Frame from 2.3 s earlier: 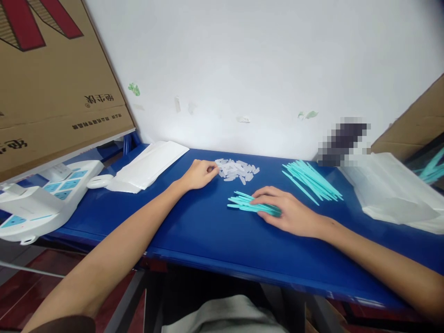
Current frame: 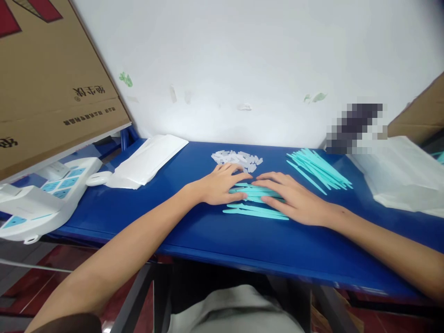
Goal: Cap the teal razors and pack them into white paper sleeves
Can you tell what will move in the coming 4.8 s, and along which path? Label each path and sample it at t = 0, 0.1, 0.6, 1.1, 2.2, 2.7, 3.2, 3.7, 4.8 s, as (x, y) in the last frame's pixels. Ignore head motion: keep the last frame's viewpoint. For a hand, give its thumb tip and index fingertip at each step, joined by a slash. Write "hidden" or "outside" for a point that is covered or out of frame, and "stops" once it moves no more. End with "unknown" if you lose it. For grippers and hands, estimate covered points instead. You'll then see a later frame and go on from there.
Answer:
left hand: (249, 196)/(252, 179) (248, 196)/(252, 179) (246, 189)/(251, 178) (243, 186)/(248, 176) (249, 194)/(251, 171) (246, 196)/(248, 173) (244, 189)/(245, 173) (238, 184)/(243, 173) (241, 184)/(247, 182)
right hand: (262, 200)/(249, 187) (264, 198)/(251, 188) (263, 203)/(253, 199) (265, 212)/(251, 204) (266, 216)/(248, 201) (267, 213)/(251, 203) (266, 208)/(252, 198) (268, 200)/(255, 191) (266, 205)/(252, 194)

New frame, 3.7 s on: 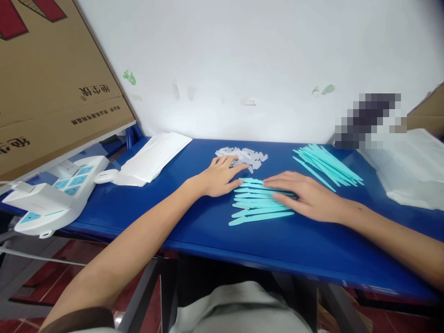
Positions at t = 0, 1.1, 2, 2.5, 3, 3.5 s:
left hand: (243, 181)/(248, 169) (246, 181)/(252, 179) (245, 180)/(256, 180) stops
right hand: (274, 196)/(260, 188) (273, 202)/(258, 191) (274, 211)/(258, 206) (275, 213)/(261, 208) (276, 217)/(262, 218) (278, 193)/(273, 198)

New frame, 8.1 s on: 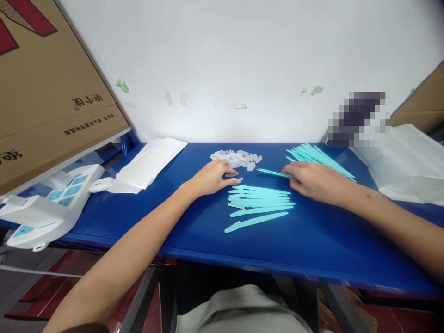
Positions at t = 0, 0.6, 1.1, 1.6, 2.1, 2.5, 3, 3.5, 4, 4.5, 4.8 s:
teal razor: (277, 174) (270, 174) (271, 165) (269, 172) (270, 177) (273, 176) (273, 177) (269, 180) (265, 182) (263, 182) (262, 178)
translucent razor cap: (239, 179) (234, 175) (234, 174) (234, 174) (236, 174) (236, 175) (239, 177) (243, 180) (245, 182) (246, 181) (247, 177)
left hand: (240, 181)/(238, 177) (232, 178)/(236, 179) (234, 175)/(238, 176) (233, 174)/(237, 176) (235, 175)/(234, 176) (234, 174)/(234, 177) (236, 178)/(240, 179) (240, 179)/(244, 181) (243, 181)/(248, 183) (245, 180)/(251, 175) (247, 177)/(247, 175)
right hand: (290, 179)/(284, 179) (280, 175)/(270, 175) (283, 167)/(269, 163) (281, 172)/(270, 171) (278, 178)/(267, 176) (278, 179)/(271, 177) (278, 180)/(270, 179) (276, 183)/(266, 180) (273, 183)/(261, 179) (267, 182)/(256, 180) (268, 179)/(257, 175)

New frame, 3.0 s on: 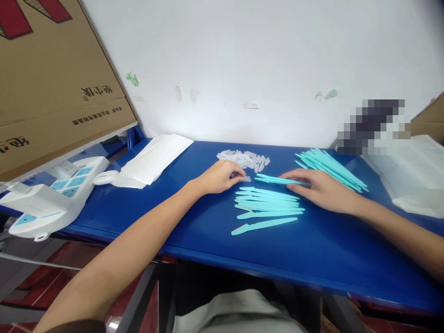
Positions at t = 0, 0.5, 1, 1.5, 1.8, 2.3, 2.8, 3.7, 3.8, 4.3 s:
teal razor: (282, 180) (277, 183) (273, 185) (270, 185) (270, 181) (273, 179) (271, 175) (272, 179) stops
translucent razor cap: (246, 179) (249, 182) (251, 184) (253, 183) (254, 178) (256, 176) (255, 171) (258, 177) stops
left hand: (243, 179)/(246, 180) (246, 181)/(251, 183) (250, 183)/(255, 184) (252, 182)/(259, 177) (254, 179)/(254, 177) (253, 179)/(244, 182) (248, 173)/(238, 178) (227, 165)/(224, 172) (227, 167)/(229, 167) (228, 168)/(230, 167)
right hand: (287, 184)/(278, 182) (285, 186)/(273, 182) (282, 186)/(268, 182) (275, 185)/(263, 182) (277, 182)/(264, 177) (283, 180)/(269, 179) (281, 177)/(268, 177) (284, 187)/(283, 190) (282, 193)/(283, 197) (281, 198)/(271, 196)

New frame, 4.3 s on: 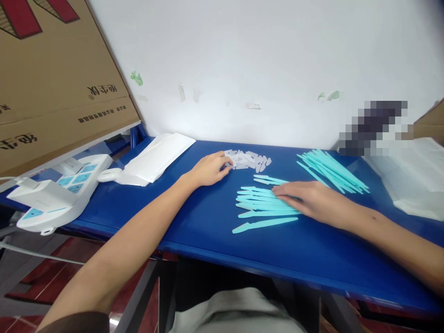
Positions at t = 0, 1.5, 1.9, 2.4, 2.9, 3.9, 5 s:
translucent razor cap: hidden (230, 168) (236, 174) (240, 175) (238, 176) (240, 176) (229, 205)
left hand: (229, 168)/(231, 167) (227, 168)/(234, 169) (234, 175)/(238, 177) (237, 177)/(241, 178) (236, 177)/(239, 177) (239, 179)/(243, 179) (232, 179)/(238, 184)
right hand: (282, 197)/(271, 196) (287, 194)/(272, 192) (286, 194)/(272, 193) (287, 190)/(275, 188) (285, 195)/(275, 195) stops

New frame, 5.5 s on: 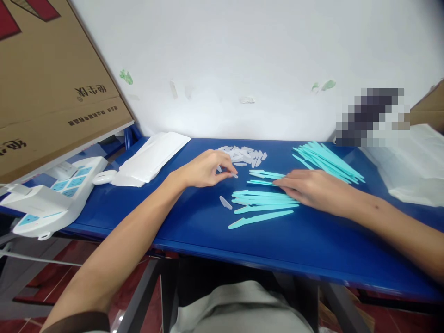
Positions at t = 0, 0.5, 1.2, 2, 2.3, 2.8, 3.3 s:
teal razor: (268, 183) (270, 183) (274, 182) (276, 180) (275, 179) (272, 179) (270, 182)
translucent razor cap: (225, 202) (228, 204) (221, 203) (242, 174) (241, 175) (245, 180) (246, 181)
left hand: (232, 176)/(237, 178) (222, 203)/(230, 204) (214, 199)/(219, 200) (237, 174)/(241, 176) (238, 176)/(240, 177) (242, 179)/(244, 182) (242, 180)/(247, 182)

